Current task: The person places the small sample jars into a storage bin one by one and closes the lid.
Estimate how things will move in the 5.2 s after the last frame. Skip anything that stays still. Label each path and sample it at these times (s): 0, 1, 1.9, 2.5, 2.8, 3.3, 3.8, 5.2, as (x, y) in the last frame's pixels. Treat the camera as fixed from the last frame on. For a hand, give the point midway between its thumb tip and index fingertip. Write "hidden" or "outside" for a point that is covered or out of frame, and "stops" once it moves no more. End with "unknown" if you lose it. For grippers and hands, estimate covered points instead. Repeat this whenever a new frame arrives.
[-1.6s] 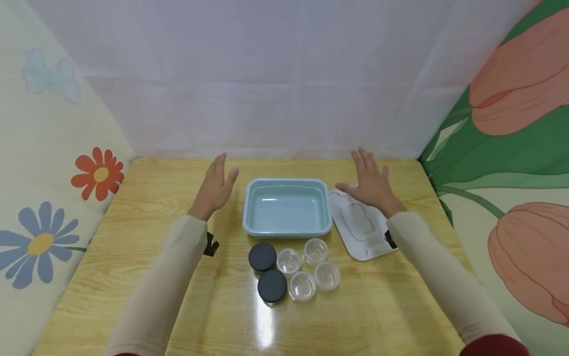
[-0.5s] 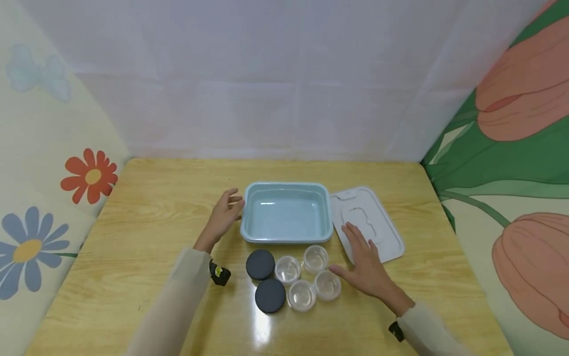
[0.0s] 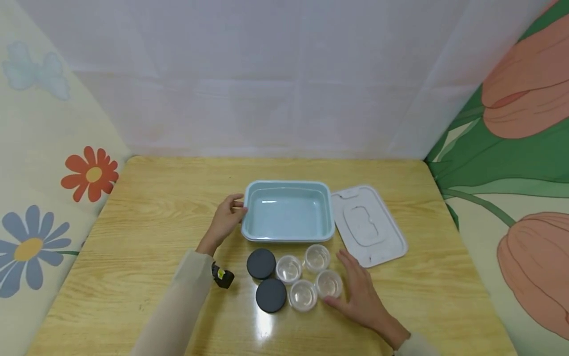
small clear plastic jar: (329, 284) (329, 284) (329, 285) (330, 286) (334, 283) (339, 276) (336, 271) (323, 237)
right hand: (321, 275) (316, 284) (316, 284) (317, 283) (320, 282) (325, 274) (323, 269) (310, 235)

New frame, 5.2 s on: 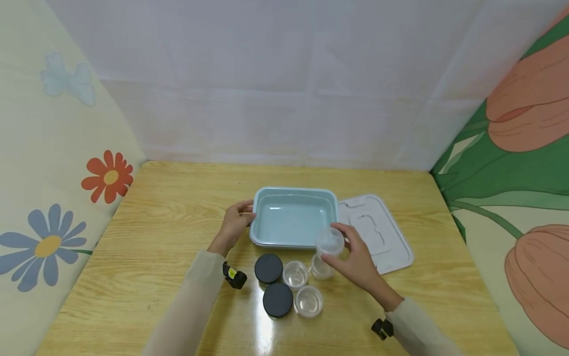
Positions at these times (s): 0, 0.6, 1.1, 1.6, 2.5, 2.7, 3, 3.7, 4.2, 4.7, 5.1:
small clear plastic jar: (330, 242) (324, 231) (319, 221) (312, 213) (295, 206) (290, 205) (287, 204) (277, 205) (272, 207) stops
right hand: (317, 240) (311, 228) (306, 218) (299, 211) (282, 205) (278, 206) (274, 205) (264, 208) (262, 208) stops

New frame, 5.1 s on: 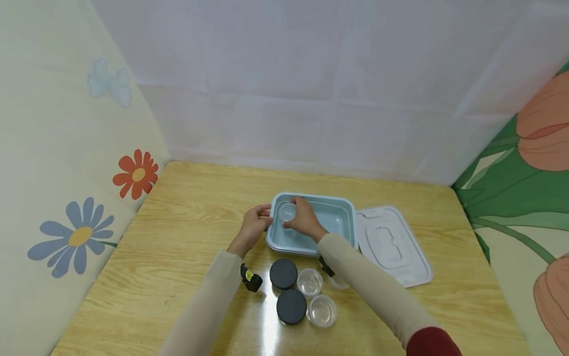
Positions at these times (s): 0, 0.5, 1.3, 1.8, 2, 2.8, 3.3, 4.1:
right hand: (277, 213) (279, 211) (293, 210) (300, 214) (302, 216) (320, 230) (326, 238) (333, 255)

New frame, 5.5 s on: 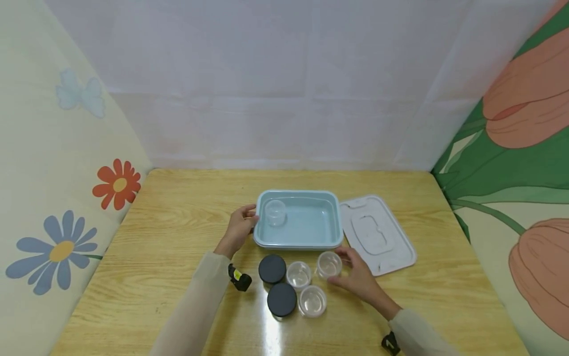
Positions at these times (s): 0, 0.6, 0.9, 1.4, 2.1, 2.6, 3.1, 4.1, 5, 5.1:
small clear plastic jar: (329, 264) (328, 265) (328, 264) (328, 265) (327, 263) (327, 260) (329, 253) (327, 238) (321, 223) (319, 221)
right hand: (321, 265) (318, 265) (317, 265) (316, 265) (316, 265) (316, 260) (318, 252) (316, 236) (309, 222) (308, 220)

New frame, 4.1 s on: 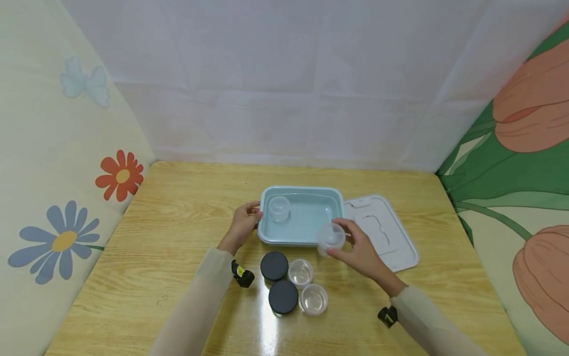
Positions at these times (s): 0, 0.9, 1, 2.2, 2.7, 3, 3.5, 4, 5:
small clear plastic jar: (332, 237) (325, 222) (323, 220) (301, 219) (295, 220) (291, 221) (287, 224) (282, 225) (277, 226)
right hand: (320, 235) (313, 220) (312, 219) (289, 218) (283, 219) (280, 220) (274, 222) (270, 224) (267, 226)

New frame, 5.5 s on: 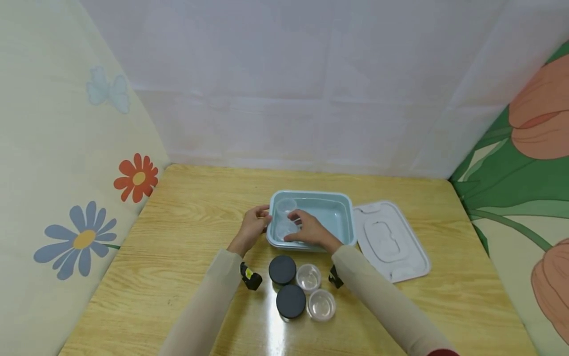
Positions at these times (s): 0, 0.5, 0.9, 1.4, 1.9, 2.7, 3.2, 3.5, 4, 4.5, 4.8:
right hand: (276, 228) (280, 229) (284, 228) (294, 230) (302, 236) (313, 250) (317, 267) (318, 274) (317, 280) (313, 287) (312, 291)

